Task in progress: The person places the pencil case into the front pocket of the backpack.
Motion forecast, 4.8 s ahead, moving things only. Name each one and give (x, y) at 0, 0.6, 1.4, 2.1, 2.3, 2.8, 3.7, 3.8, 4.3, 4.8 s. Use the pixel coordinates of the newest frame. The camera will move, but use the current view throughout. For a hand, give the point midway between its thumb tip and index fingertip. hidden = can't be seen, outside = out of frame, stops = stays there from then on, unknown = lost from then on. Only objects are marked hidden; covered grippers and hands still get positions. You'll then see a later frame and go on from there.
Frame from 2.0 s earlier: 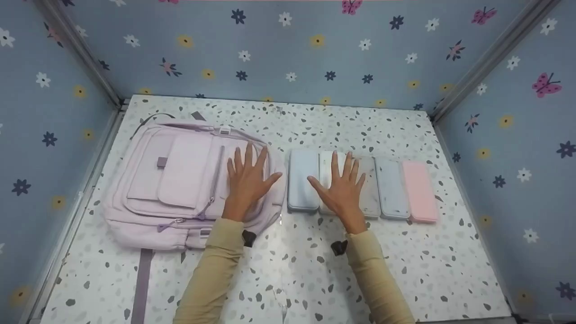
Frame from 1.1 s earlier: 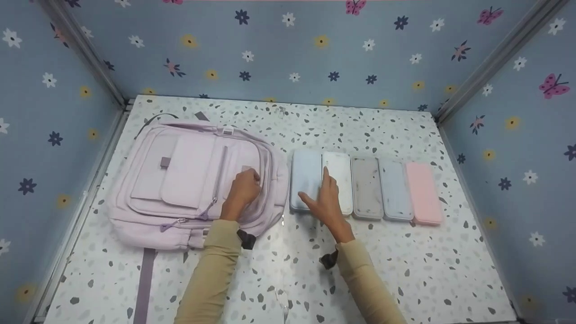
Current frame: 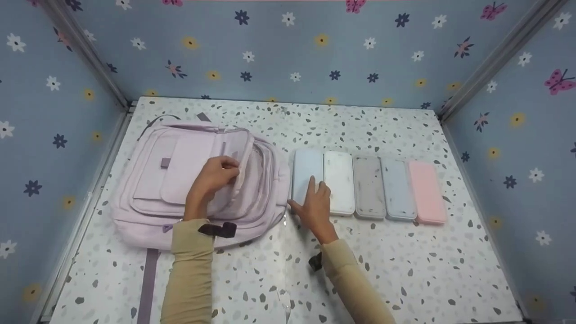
light blue pencil case: (308, 180) (308, 180) (306, 180) (306, 180) (306, 179) (308, 174) (294, 157) (289, 158) (266, 168) (252, 175)
left hand: (232, 165) (205, 150) (186, 147) (176, 148) (176, 148) (169, 149) (163, 154) stops
right hand: (295, 184) (291, 188) (289, 188) (291, 189) (294, 188) (302, 183) (296, 166) (291, 167) (271, 178) (260, 185)

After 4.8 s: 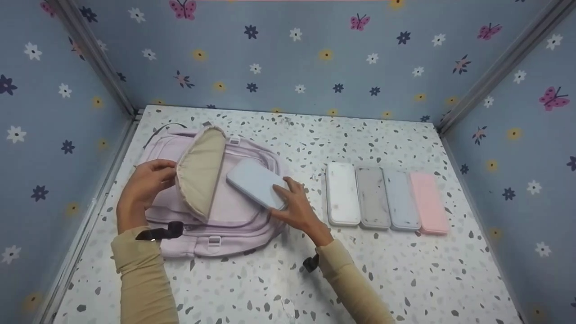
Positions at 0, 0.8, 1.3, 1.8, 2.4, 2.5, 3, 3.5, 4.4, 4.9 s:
light blue pencil case: (258, 184) (248, 176) (238, 173) (232, 173) (231, 171) stops
right hand: (266, 193) (263, 182) (250, 177) (239, 175) (237, 172) (236, 171) (233, 171) (232, 172) (243, 171) (254, 176)

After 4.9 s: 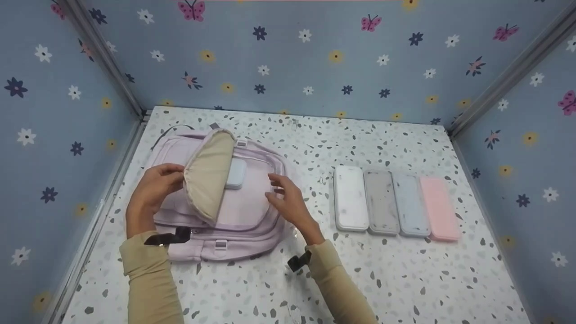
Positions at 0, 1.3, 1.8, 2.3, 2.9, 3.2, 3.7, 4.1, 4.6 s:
white pencil case: (350, 198) (350, 198) (350, 198) (350, 198) (349, 197) (347, 196) (348, 196) (346, 195) (342, 187)
right hand: (262, 180) (311, 191) (330, 198) (346, 203) (345, 204) (342, 203) (339, 208) (340, 207) (339, 201)

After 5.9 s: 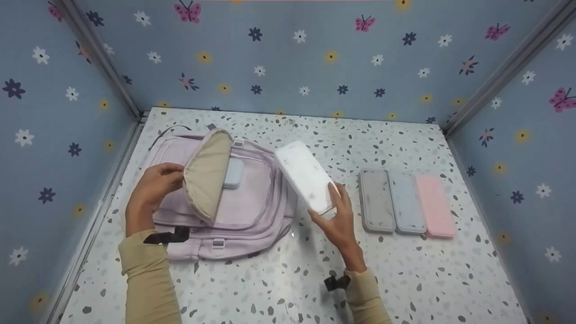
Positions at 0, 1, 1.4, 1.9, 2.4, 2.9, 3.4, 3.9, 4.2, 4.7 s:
white pencil case: (307, 177) (266, 204) (255, 217) (251, 213) (249, 208) (239, 207) (233, 204) (230, 202) stops
right hand: (314, 193) (279, 215) (270, 224) (265, 218) (266, 212) (252, 208) (241, 203) (234, 200) stops

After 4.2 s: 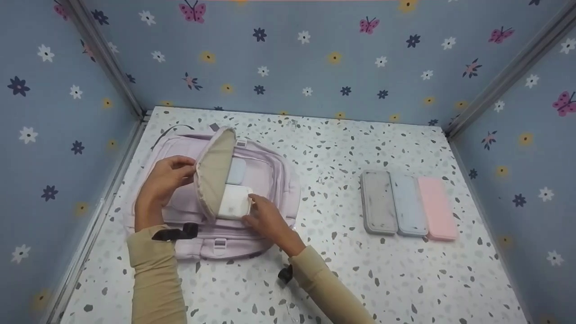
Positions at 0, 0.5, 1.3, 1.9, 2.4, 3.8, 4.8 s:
right hand: (240, 201) (237, 199) (238, 192) (261, 186) (282, 185) (352, 204) (374, 215)

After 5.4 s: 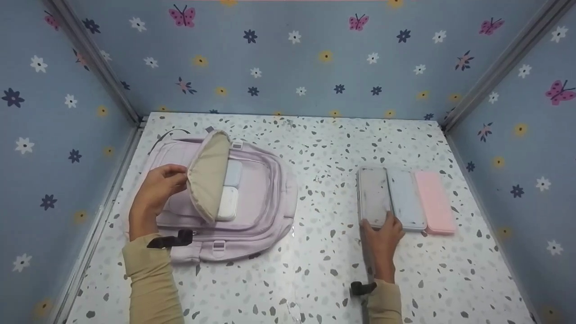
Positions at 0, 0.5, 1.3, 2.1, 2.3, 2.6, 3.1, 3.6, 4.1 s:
grey pencil case: (374, 197) (374, 196) (367, 188) (337, 175) (325, 174) (309, 173) (274, 178) (259, 180) (257, 174)
left hand: (183, 169) (184, 168) (185, 168) (188, 167) (188, 167) (191, 167) (198, 165) (204, 164) (208, 163)
right hand: (370, 211) (368, 210) (367, 203) (346, 190) (337, 187) (321, 186) (291, 186) (276, 184) (277, 178)

